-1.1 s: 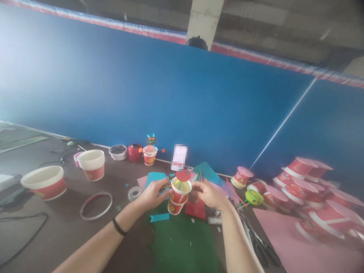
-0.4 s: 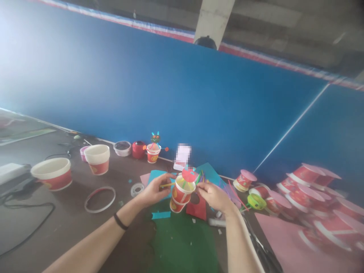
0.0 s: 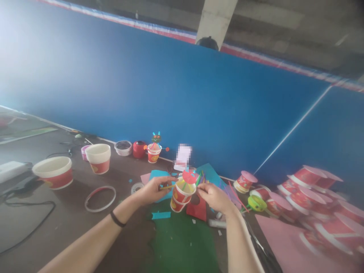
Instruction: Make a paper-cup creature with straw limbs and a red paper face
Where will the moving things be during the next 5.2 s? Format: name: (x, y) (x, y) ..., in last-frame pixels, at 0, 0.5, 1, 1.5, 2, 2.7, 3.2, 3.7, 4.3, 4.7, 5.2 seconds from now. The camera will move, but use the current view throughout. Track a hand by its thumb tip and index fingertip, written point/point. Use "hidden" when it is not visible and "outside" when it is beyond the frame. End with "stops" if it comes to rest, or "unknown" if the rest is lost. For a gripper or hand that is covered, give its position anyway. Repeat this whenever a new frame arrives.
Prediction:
paper-cup creature with yellow straw arms and red face: (183, 191) (184, 192) (183, 193) (183, 193) (183, 192) (183, 192) (185, 193) (185, 191) (188, 195) (190, 194) (191, 192)
left hand: (170, 188)/(177, 180) (171, 187)/(177, 182) (171, 191)/(177, 184) (173, 187)/(174, 190) (177, 184)/(176, 189) (175, 181)/(176, 185) (175, 182)/(178, 185) (172, 184)/(176, 185) (175, 188)/(179, 188) (180, 199)/(183, 187) (177, 212)/(186, 177)
right hand: (198, 189)/(196, 195) (198, 189)/(193, 186) (200, 193)/(193, 186) (198, 193)/(192, 189) (196, 190)/(191, 187) (196, 193)/(191, 188) (195, 190)/(193, 190) (200, 191)/(196, 183) (191, 179)/(190, 178) (195, 180)/(192, 180) (197, 177)/(193, 177)

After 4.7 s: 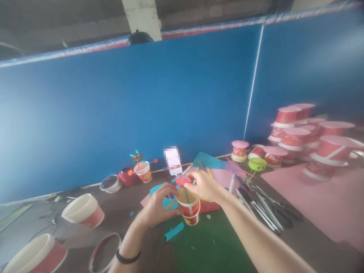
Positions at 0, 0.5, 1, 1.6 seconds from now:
paper-cup creature with yellow straw arms and red face: (188, 201) (188, 198) (184, 199) (166, 195)
left hand: (181, 211)/(179, 197) (184, 227)/(179, 183) (190, 203)/(182, 182) (166, 194)/(168, 177)
right hand: (187, 183)/(184, 184) (188, 179)/(185, 182) (183, 183)/(178, 183) (180, 185)/(179, 182)

